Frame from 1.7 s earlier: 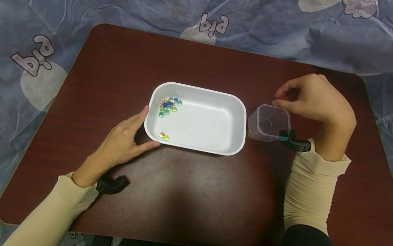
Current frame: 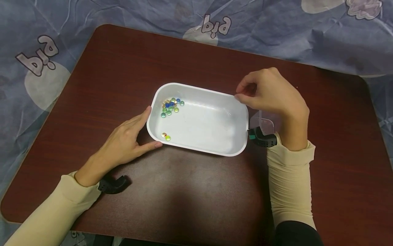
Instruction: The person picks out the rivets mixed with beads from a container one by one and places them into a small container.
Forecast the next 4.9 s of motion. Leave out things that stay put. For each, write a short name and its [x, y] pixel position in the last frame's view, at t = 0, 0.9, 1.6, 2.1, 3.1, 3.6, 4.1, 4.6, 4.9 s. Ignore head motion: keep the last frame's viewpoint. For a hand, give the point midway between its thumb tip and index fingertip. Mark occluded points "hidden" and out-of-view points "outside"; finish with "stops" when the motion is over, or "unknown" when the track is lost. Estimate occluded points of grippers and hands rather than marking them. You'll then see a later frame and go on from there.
right hand: [244, 95] [226, 93] [206, 78] [188, 86] [185, 103] [185, 105] [180, 109] [179, 109] [183, 108]

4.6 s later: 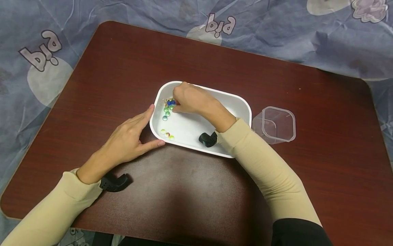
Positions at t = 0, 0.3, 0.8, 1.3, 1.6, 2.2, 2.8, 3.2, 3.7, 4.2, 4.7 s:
small gold rivet: hidden hidden [179, 110] [179, 110] [179, 110] [179, 108] [182, 99] [195, 90] [208, 94] [223, 92] [234, 94]
right hand: [182, 108] [186, 107] [186, 109] [188, 109] [188, 109] [188, 107] [191, 99] [202, 91] [215, 95] [231, 94] [242, 96]

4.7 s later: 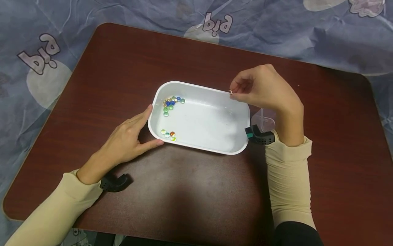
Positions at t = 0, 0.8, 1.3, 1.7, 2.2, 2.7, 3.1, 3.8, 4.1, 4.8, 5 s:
small gold rivet: [231, 92] [250, 93] [266, 94] [282, 95] [294, 98] hidden hidden hidden hidden hidden hidden
right hand: [239, 94] [255, 97] [272, 97] [287, 99] [300, 100] [300, 101] [294, 100] [277, 98] [265, 94] [239, 90] [234, 88]

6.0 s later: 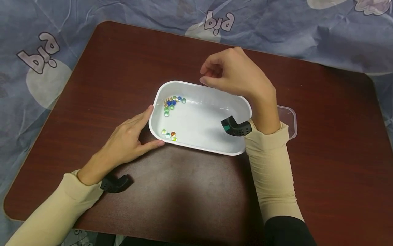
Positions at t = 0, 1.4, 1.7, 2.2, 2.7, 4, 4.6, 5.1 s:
right hand: [209, 78] [186, 102] [185, 103] [185, 103] [188, 106] [190, 107] [190, 104] [191, 102]

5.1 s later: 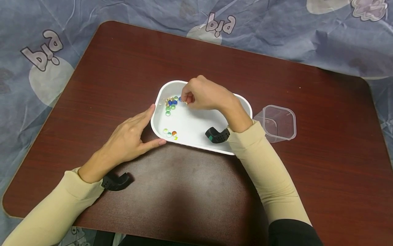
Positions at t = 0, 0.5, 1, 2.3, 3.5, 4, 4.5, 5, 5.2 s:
small gold rivet: [185, 103] [189, 99] [195, 96] [222, 99] [245, 99] [260, 99] [271, 99] [284, 99] [289, 99]
right hand: [193, 102] [194, 100] [201, 98] [229, 99] [252, 102] [267, 102] [277, 101] [290, 102] [293, 103]

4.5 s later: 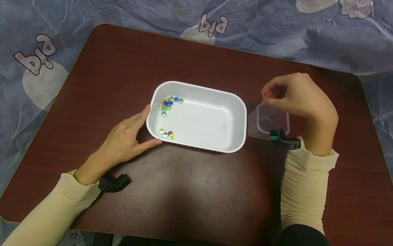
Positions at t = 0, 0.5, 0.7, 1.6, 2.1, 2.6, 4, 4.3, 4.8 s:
small gold rivet: [263, 96] [277, 96] [281, 96] [269, 121] hidden hidden hidden hidden hidden
right hand: [270, 98] [282, 100] [285, 100] [296, 102] [292, 101] [285, 99] [254, 90] [249, 86] unknown

